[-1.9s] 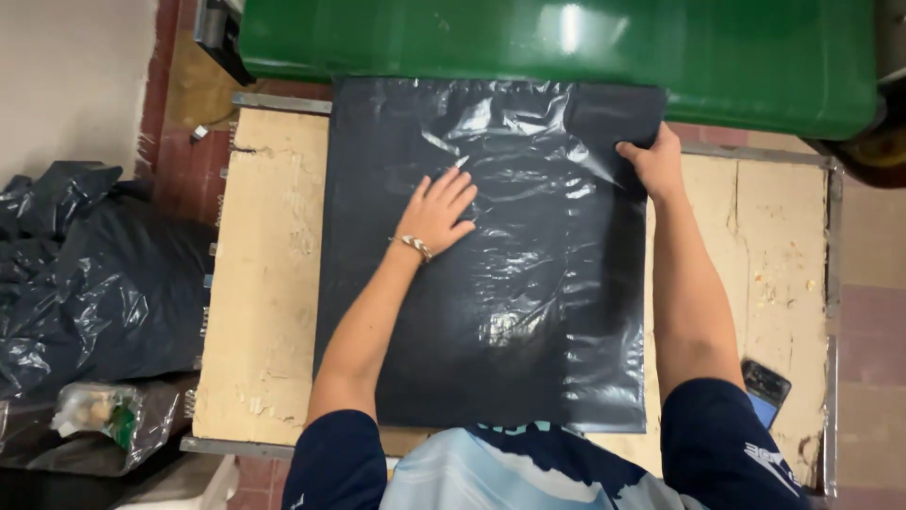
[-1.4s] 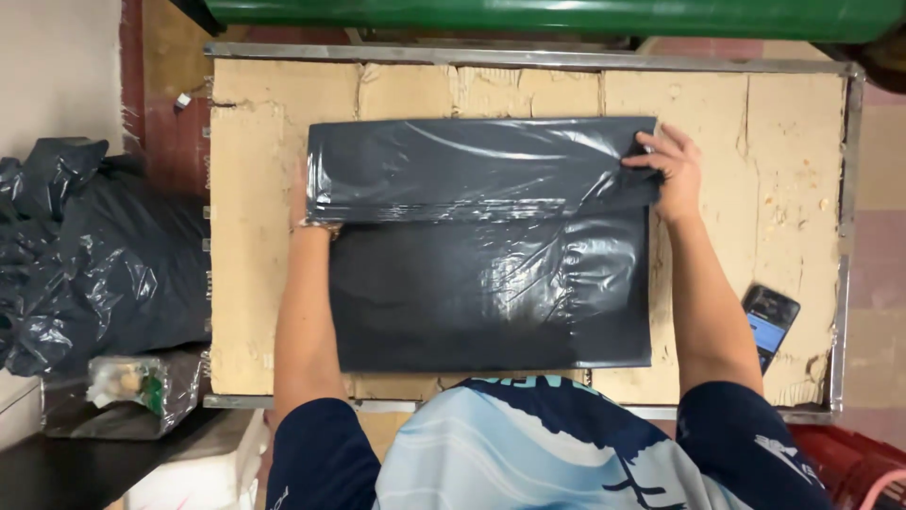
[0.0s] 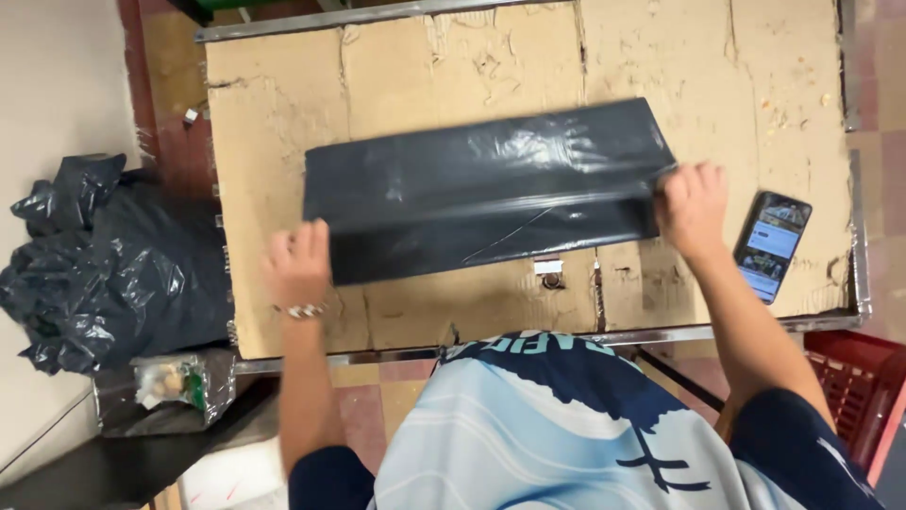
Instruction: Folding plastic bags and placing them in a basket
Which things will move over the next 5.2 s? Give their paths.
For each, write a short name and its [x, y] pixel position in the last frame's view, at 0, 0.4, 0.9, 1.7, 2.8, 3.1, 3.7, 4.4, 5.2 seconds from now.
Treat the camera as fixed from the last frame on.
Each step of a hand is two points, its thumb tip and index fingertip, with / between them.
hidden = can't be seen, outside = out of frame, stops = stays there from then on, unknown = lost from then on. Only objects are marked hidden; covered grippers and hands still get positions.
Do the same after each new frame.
black plastic bag: [484, 191] [484, 201] [486, 206] [481, 198] [537, 205] [552, 214] [553, 211] [526, 219] [530, 232]
left hand: [320, 227]/[321, 223] [346, 283]/[348, 277] [425, 260]/[396, 224] [404, 221]/[368, 176] [453, 216]/[447, 219] [468, 205]/[459, 206] [489, 208]/[479, 188] [517, 231]/[507, 187] [487, 273]/[452, 228]
right hand: [660, 189]/[661, 185] [634, 245]/[644, 235] [530, 245]/[539, 196] [554, 164]/[582, 117] [546, 256]/[534, 254] [564, 267]/[559, 258] [550, 278]/[580, 236] [545, 191]/[567, 141] [571, 178]/[589, 154]

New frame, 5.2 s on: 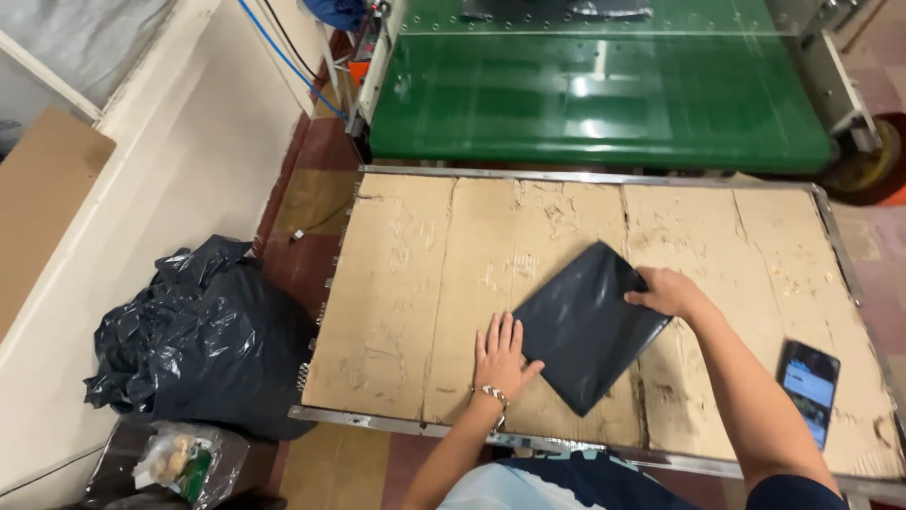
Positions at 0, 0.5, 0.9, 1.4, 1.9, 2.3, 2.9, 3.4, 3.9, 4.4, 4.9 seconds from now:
black plastic bag: [589, 326] outside outside outside outside outside hidden hidden hidden hidden hidden
left hand: [545, 362]/[519, 320] [519, 365]/[506, 334] [655, 478]/[642, 439] outside/[709, 494] outside/[672, 473] [600, 447]/[583, 406] [476, 405]/[433, 367] [485, 367]/[445, 329] [479, 332]/[452, 299] [465, 329]/[452, 314] [464, 330]/[453, 317]
right hand: [623, 297]/[637, 285] outside unknown

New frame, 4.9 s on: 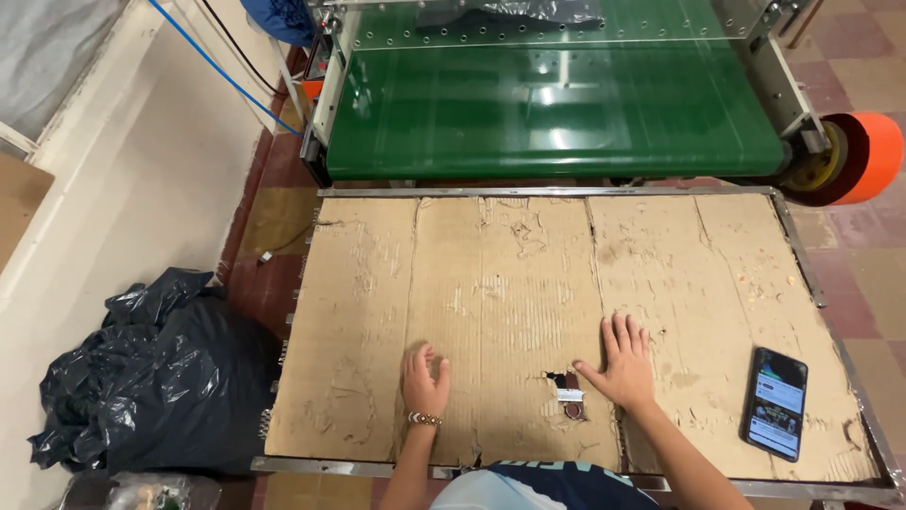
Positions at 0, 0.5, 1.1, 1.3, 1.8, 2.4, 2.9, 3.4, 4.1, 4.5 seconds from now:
black plastic bag: [510, 16] [510, 16] [510, 16] [510, 16] [510, 16] [513, 118] [483, 242] [553, 290] [534, 243] [532, 277]
left hand: [444, 359]/[432, 346] [444, 360]/[435, 349] [450, 346]/[446, 341] [474, 298]/[470, 291] [481, 207]/[489, 217] [462, 213]/[466, 213] [471, 394]/[457, 373] [333, 407]/[302, 406] [385, 372]/[370, 387] [379, 422]/[370, 430]
right hand: [574, 364]/[605, 316] [574, 364]/[605, 316] [576, 364]/[606, 317] [577, 367]/[608, 318] [577, 366]/[607, 318] [590, 345]/[610, 319] [627, 340]/[642, 295] [739, 469]/[725, 466] [655, 369]/[665, 367] [666, 418]/[678, 398]

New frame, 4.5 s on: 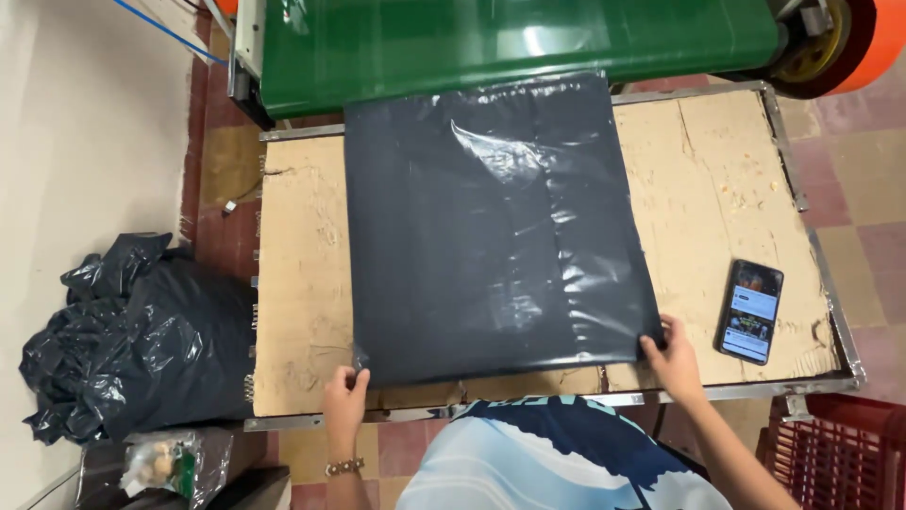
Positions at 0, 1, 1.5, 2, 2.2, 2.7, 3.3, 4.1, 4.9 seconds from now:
black plastic bag: [495, 234] [502, 217] [499, 206] [492, 198] [486, 195] [497, 245] [507, 257] [493, 269] [492, 251]
left hand: [365, 372]/[358, 379] [430, 252]/[402, 219] [411, 191]/[385, 167] [454, 187]/[448, 169] [345, 180]/[379, 177] [345, 205]/[341, 208] [357, 214]/[344, 213] [358, 228]/[361, 223] [412, 215]/[401, 184]
right hand: [644, 337]/[656, 317] [569, 240]/[587, 200] [567, 145]/[584, 117] [577, 112]/[590, 99] [613, 151]/[621, 139] [638, 182]/[621, 186] [596, 156]/[603, 146] [611, 146]/[609, 113] [546, 193]/[546, 158]

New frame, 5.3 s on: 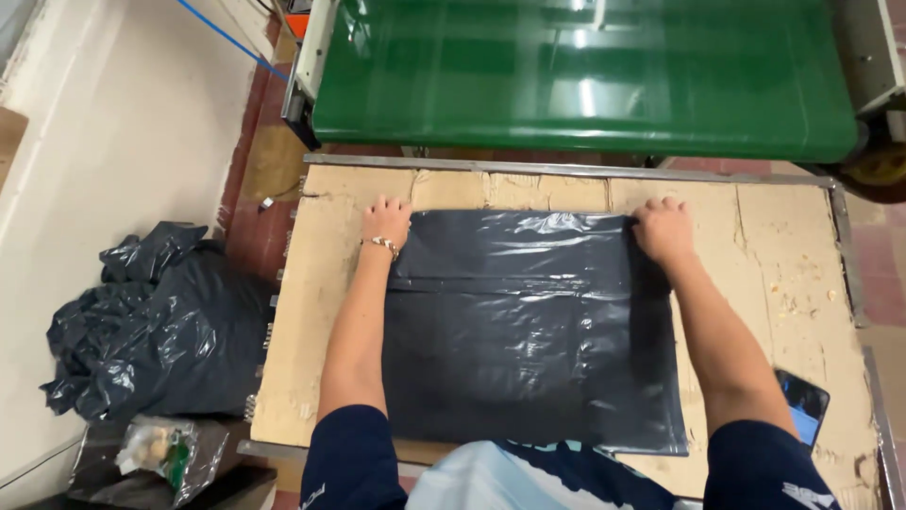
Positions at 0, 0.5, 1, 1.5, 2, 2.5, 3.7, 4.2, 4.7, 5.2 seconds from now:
black plastic bag: [527, 326] [529, 296] [528, 318] [531, 325] [529, 323] [532, 319] [574, 329] [563, 346] stops
left hand: [410, 222]/[411, 207] [385, 217]/[384, 214] [393, 351]/[392, 359] [494, 380]/[495, 349] [476, 329]/[447, 306] [461, 323]/[431, 278] [502, 335]/[488, 342] [490, 348]/[484, 343] [530, 386]/[519, 340] [528, 313]/[515, 303]
right hand: [634, 229]/[636, 217] [694, 225]/[701, 216] [671, 364]/[676, 364] [555, 387]/[565, 340] [608, 332]/[640, 296] [603, 297]/[631, 261] [583, 394]/[581, 398] [588, 425]/[608, 423] [533, 420]/[551, 362] [591, 334]/[622, 288]

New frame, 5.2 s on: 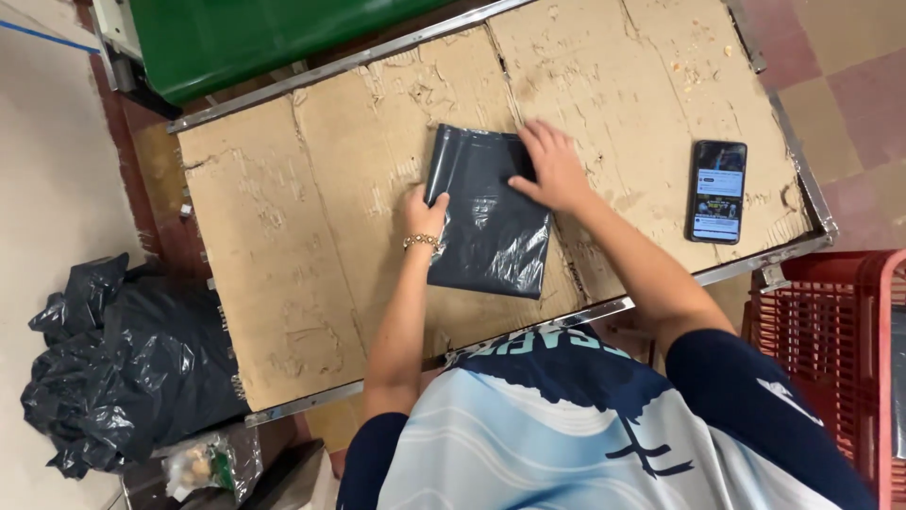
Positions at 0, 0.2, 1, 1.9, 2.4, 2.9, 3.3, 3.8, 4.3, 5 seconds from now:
black plastic bag: [490, 211] [491, 210] [483, 221] outside outside outside hidden hidden hidden hidden
left hand: [450, 194]/[436, 189] [454, 193]/[446, 182] [432, 256]/[414, 254] [657, 359]/[657, 356] [624, 360]/[623, 354] [517, 330]/[517, 321] [438, 326]/[436, 321] [383, 244]/[381, 239] [384, 241]/[383, 241] [372, 86]/[375, 92]
right hand: [506, 184]/[517, 127] [503, 174]/[497, 122] [566, 221]/[572, 219] outside outside [602, 216]/[604, 181] [516, 192]/[525, 157] [513, 202]/[530, 157] [518, 195]/[528, 157] [520, 204]/[528, 164]

